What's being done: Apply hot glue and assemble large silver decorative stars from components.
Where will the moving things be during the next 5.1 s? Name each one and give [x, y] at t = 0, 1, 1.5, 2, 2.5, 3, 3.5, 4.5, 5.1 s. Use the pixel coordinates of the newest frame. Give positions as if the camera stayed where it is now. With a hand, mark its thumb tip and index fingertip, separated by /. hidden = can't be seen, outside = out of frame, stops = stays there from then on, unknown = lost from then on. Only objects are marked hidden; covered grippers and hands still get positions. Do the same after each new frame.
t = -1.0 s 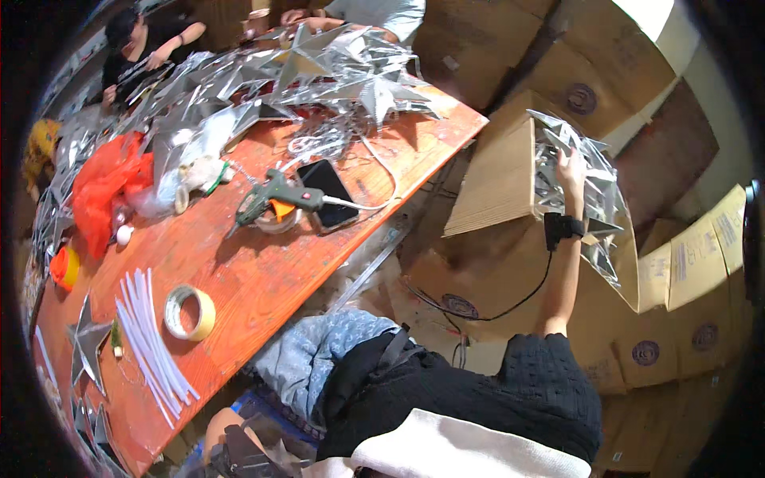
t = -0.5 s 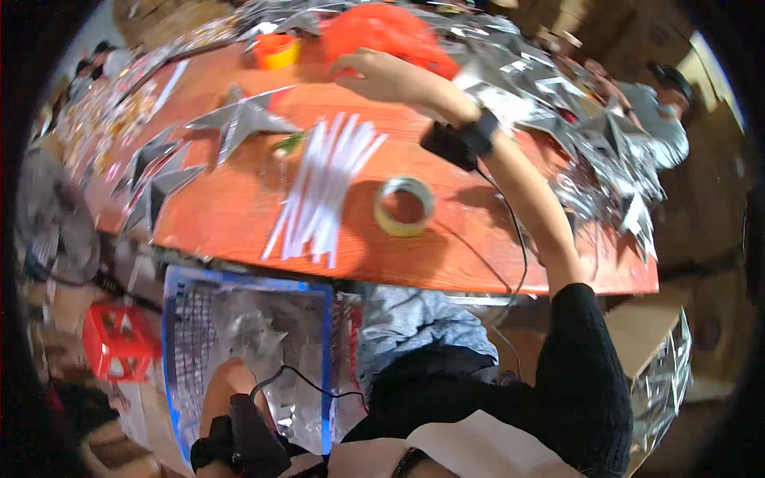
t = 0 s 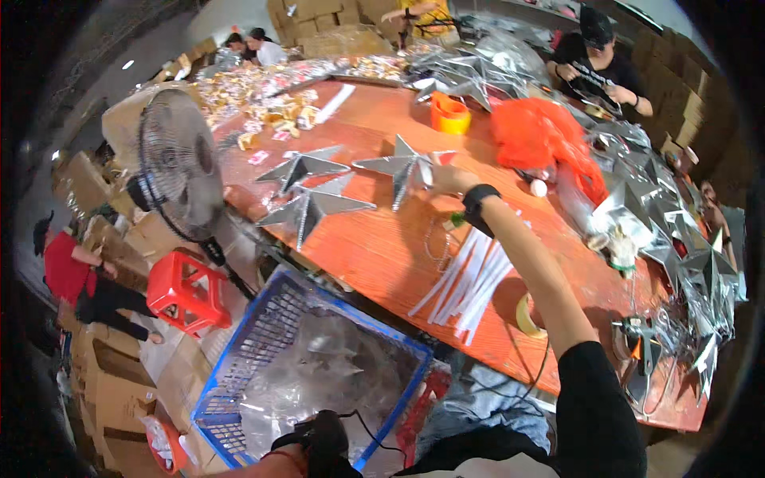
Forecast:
large silver star: [311, 203] [311, 203] [311, 203] [311, 203] [309, 197] [525, 316] hidden hidden hidden

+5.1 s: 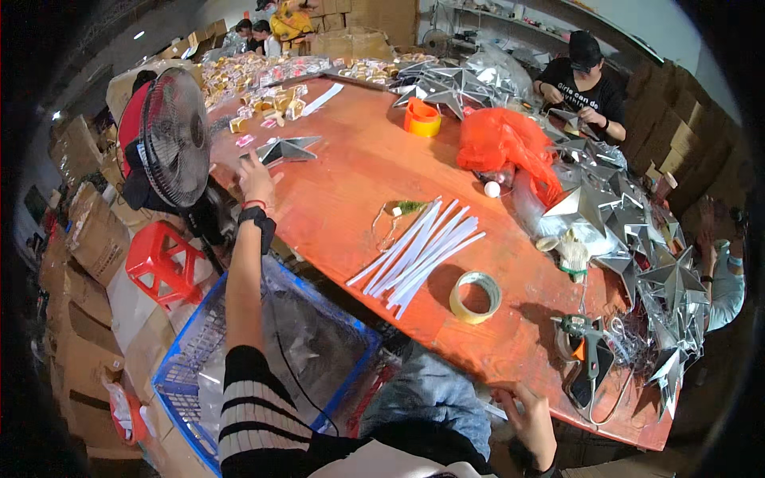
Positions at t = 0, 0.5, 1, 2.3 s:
large silver star: [283, 149] [285, 153] [306, 148] hidden
left hand: [280, 174]/[253, 149] [296, 176]/[268, 168] [308, 185]/[282, 165] [558, 415]/[580, 354]
right hand: [506, 397]/[502, 390] [516, 387]/[513, 375] [510, 395]/[509, 384] unknown

